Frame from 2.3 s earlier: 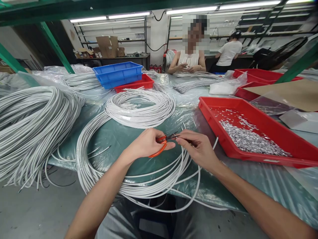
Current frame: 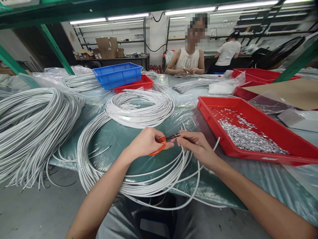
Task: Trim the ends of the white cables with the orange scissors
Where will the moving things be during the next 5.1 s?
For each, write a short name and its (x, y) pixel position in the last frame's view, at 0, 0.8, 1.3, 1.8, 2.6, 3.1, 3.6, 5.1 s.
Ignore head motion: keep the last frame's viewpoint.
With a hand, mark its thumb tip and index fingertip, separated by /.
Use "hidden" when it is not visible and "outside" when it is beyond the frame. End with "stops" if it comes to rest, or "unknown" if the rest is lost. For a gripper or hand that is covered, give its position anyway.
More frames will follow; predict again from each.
orange-handled scissors: (163, 141) (162, 142) (163, 142) (163, 139) (163, 141) (162, 140) (163, 141) (161, 133)
left hand: (174, 147)/(157, 147) (175, 147)/(159, 152) (174, 147)/(159, 151) (172, 142)/(156, 144) (175, 146)/(160, 150) (174, 146)/(159, 149) (174, 145)/(155, 146) (174, 134)/(169, 136)
right hand: (175, 138)/(177, 147) (174, 139)/(176, 144) (175, 139)/(180, 144) (175, 136)/(174, 141) (175, 137)/(175, 143) (173, 138)/(173, 142) (173, 139)/(175, 143) (172, 139)/(176, 146)

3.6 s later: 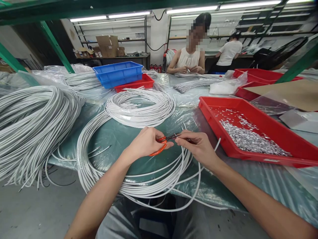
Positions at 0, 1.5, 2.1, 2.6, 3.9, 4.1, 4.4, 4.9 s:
orange-handled scissors: (163, 141) (162, 132) (168, 136) (166, 138) (166, 137) (164, 138) stops
left hand: (175, 146)/(155, 146) (175, 134)/(170, 137) (165, 141)/(164, 143) (167, 139)/(163, 143) (165, 142)/(157, 143) (164, 143)/(157, 145) stops
right hand: (174, 139)/(176, 144) (174, 139)/(178, 147) (172, 139)/(175, 146) (172, 141)/(175, 147) (179, 134)/(174, 134) (178, 135)/(175, 138) (177, 136)/(175, 140) (176, 136)/(175, 141)

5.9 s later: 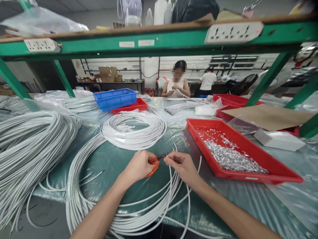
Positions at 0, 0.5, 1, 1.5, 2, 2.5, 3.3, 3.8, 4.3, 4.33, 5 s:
orange-handled scissors: (156, 161) (152, 155) (156, 148) (158, 152) (152, 156) (154, 159) (156, 161) (157, 163) (157, 159) stops
left hand: (156, 163)/(148, 166) (154, 152)/(147, 156) (158, 146)/(153, 152) (156, 152)/(153, 156) (159, 161)/(148, 162) (161, 163)/(148, 166) (161, 165)/(150, 169) (163, 167)/(153, 172) (161, 162)/(151, 165) stops
right hand: (164, 158)/(168, 164) (163, 155)/(161, 159) (163, 156)/(162, 160) (163, 156)/(163, 162) (164, 157)/(162, 158) (164, 158)/(165, 163) (164, 159)/(168, 166) (163, 160)/(173, 165) (164, 157)/(168, 164) (164, 157)/(168, 164) (165, 158)/(168, 167)

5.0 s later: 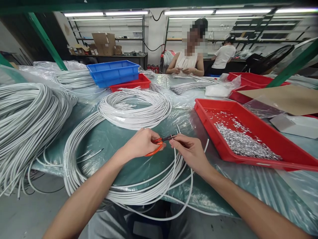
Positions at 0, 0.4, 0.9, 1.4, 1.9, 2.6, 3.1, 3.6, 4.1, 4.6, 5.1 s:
left hand: (166, 145)/(153, 148) (163, 147)/(151, 149) (160, 148)/(151, 152) (166, 149)/(154, 153) (166, 143)/(153, 145) (164, 143)/(164, 144) (166, 144)/(151, 143) (168, 147)/(151, 147) (167, 151)/(149, 148) stops

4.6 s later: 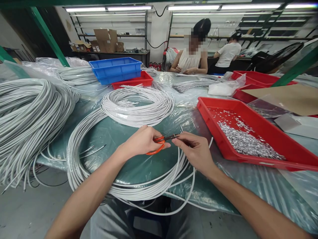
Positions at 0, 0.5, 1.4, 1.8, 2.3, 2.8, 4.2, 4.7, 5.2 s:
left hand: (170, 147)/(151, 144) (170, 149)/(151, 145) (174, 149)/(153, 147) (171, 144)/(154, 143) (168, 140)/(153, 142) (167, 142)/(154, 147) stops
right hand: (173, 139)/(174, 144) (171, 140)/(181, 147) (174, 139)/(184, 147) (174, 138)/(177, 144) (176, 136)/(176, 142) (175, 138)/(173, 141) (172, 139)/(173, 144) stops

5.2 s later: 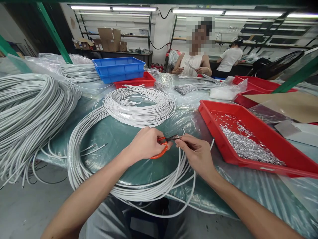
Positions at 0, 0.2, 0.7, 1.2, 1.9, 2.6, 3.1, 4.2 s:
left hand: (169, 144)/(156, 146) (172, 147)/(155, 147) (168, 146)/(155, 148) (172, 149)/(155, 149) (170, 147)/(155, 149) (169, 145)/(155, 146) (168, 142)/(161, 143) (167, 144)/(162, 146)
right hand: (176, 139)/(176, 147) (175, 140)/(173, 147) (173, 142)/(170, 146) (174, 143)/(177, 150) (173, 144)/(182, 150) (173, 141)/(177, 147) (171, 142)/(175, 148) (169, 145)/(173, 151)

